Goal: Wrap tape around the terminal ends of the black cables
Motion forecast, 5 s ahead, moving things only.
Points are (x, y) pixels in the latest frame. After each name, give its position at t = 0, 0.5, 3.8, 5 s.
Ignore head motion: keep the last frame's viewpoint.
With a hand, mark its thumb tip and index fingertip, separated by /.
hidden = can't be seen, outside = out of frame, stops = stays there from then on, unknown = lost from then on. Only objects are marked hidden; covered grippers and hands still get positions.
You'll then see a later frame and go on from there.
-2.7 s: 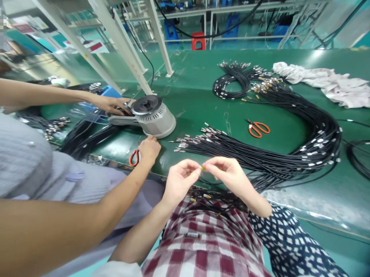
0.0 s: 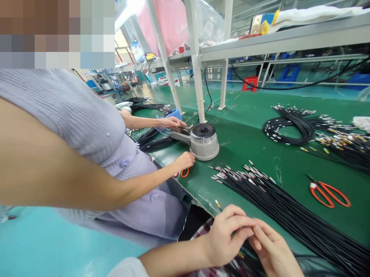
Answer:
small bunch of black cables: hidden hidden (291, 263) (257, 185)
left hand: (250, 233)/(258, 223) (249, 235)/(259, 226) (279, 245)/(264, 238) (258, 192)/(251, 181)
right hand: (254, 224)/(246, 221) (255, 226)/(244, 223) outside (268, 204)/(267, 200)

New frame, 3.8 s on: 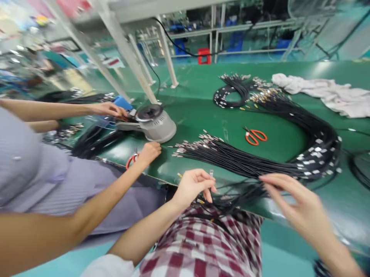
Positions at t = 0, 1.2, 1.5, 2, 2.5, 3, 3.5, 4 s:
orange-handled scissors: (254, 136) (254, 136) (252, 135) (252, 138) (245, 143) (262, 160) (268, 165) (271, 172)
small bunch of black cables: (225, 189) (205, 146) (206, 149) (207, 156) (208, 158) (219, 157) (228, 160) (229, 163)
left hand: (217, 181)/(210, 182) (202, 150)/(199, 144) (211, 144)/(214, 149) (212, 151)/(218, 150) (219, 157)/(219, 155) (234, 161)/(233, 165) (238, 165)/(238, 170) (238, 169)/(241, 174)
right hand: (269, 186)/(263, 181) (215, 157)/(216, 155) (252, 136)/(255, 134) (254, 141)/(253, 138) (238, 142)/(237, 145) (256, 161)/(270, 163) (263, 163)/(282, 169) (272, 170)/(288, 178)

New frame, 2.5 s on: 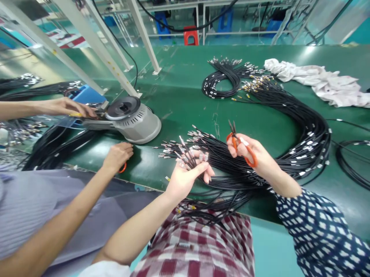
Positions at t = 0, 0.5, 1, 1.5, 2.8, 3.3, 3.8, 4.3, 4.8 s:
orange-handled scissors: (240, 146) (260, 167) (266, 172) (269, 180) (272, 182) (274, 185) (274, 187) (274, 189) (242, 146)
small bunch of black cables: (197, 165) (210, 163) (220, 165) (222, 169) (224, 171) (226, 175) (223, 174) (225, 177) (202, 163)
left hand: (210, 163)/(209, 160) (227, 168)/(226, 171) (232, 172)/(232, 176) (232, 177)/(235, 182) (233, 180)/(237, 185) (235, 184)/(239, 189) (236, 185)/(238, 191) (236, 186)/(239, 191) (226, 174)/(225, 172)
right hand: (232, 145)/(230, 147) (252, 168)/(268, 168) (260, 169)/(281, 176) (269, 175)/(288, 186) (273, 178)/(302, 195) (266, 185)/(301, 196) (267, 190)/(290, 193) (269, 190)/(296, 197) (224, 160)/(227, 149)

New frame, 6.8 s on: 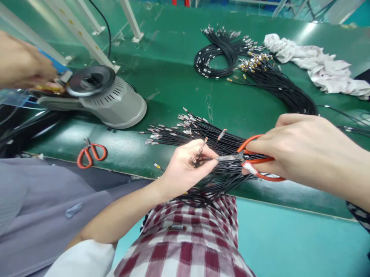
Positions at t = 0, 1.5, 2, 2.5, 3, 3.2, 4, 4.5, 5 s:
orange-handled scissors: (250, 158) (233, 117) (213, 116) (231, 107) (234, 127) (226, 138) (214, 148) (207, 147) (207, 145)
small bunch of black cables: (202, 157) (191, 149) (192, 143) (193, 146) (185, 148) (192, 147) (188, 153) (186, 155) (174, 161)
left hand: (216, 161)/(219, 163) (215, 162)/(212, 159) (200, 145)/(200, 139) (186, 159)/(186, 144) (182, 148)/(181, 147) (191, 147)/(188, 147) (159, 128)/(187, 136) (155, 150)/(159, 152) (148, 142)/(146, 143)
right hand: (247, 157)/(264, 160) (210, 135)/(215, 121) (192, 126)/(207, 119) (211, 111)/(223, 109) (217, 124)/(224, 128) (211, 136)/(216, 140) (198, 151)/(205, 149) (196, 147)/(203, 144) (196, 147)/(202, 144)

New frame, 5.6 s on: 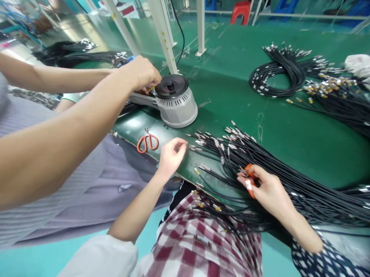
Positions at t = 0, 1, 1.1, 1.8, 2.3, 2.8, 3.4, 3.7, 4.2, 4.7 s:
orange-handled scissors: (249, 180) (252, 190) (252, 191) (252, 192) (252, 191) (253, 191) (281, 160) (272, 157) (276, 157) (266, 162)
left hand: (186, 145)/(188, 144) (194, 141)/(200, 135) (197, 147)/(206, 142) (192, 133)/(198, 129) (193, 129)/(191, 127) (190, 129)/(192, 124) (229, 162)/(228, 163) (218, 135)/(221, 135) (230, 134)/(231, 138) (243, 136)/(241, 143)
right hand: (239, 179)/(243, 177) (241, 190)/(241, 189) (242, 189)/(241, 189) (244, 190)/(241, 189) (244, 189)/(241, 188) (242, 188)/(242, 189) (269, 158)/(273, 157) (266, 156)/(269, 154) (267, 154)/(271, 152) (252, 162)/(267, 169)

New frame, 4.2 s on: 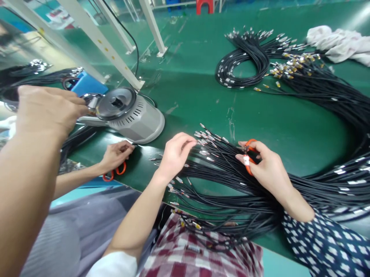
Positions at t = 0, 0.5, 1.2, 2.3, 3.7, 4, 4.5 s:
orange-handled scissors: (249, 155) (230, 171) (226, 171) (271, 159) (259, 172) stops
left hand: (195, 142)/(197, 145) (198, 148)/(199, 155) (198, 154)/(201, 158) (200, 147)/(203, 145) (195, 138)/(202, 137) (198, 138)/(202, 137) (205, 139)/(205, 140)
right hand: (239, 154)/(244, 151) (213, 175)/(234, 177) (213, 173)/(229, 172) (262, 150)/(253, 157) (243, 168)/(244, 164) stops

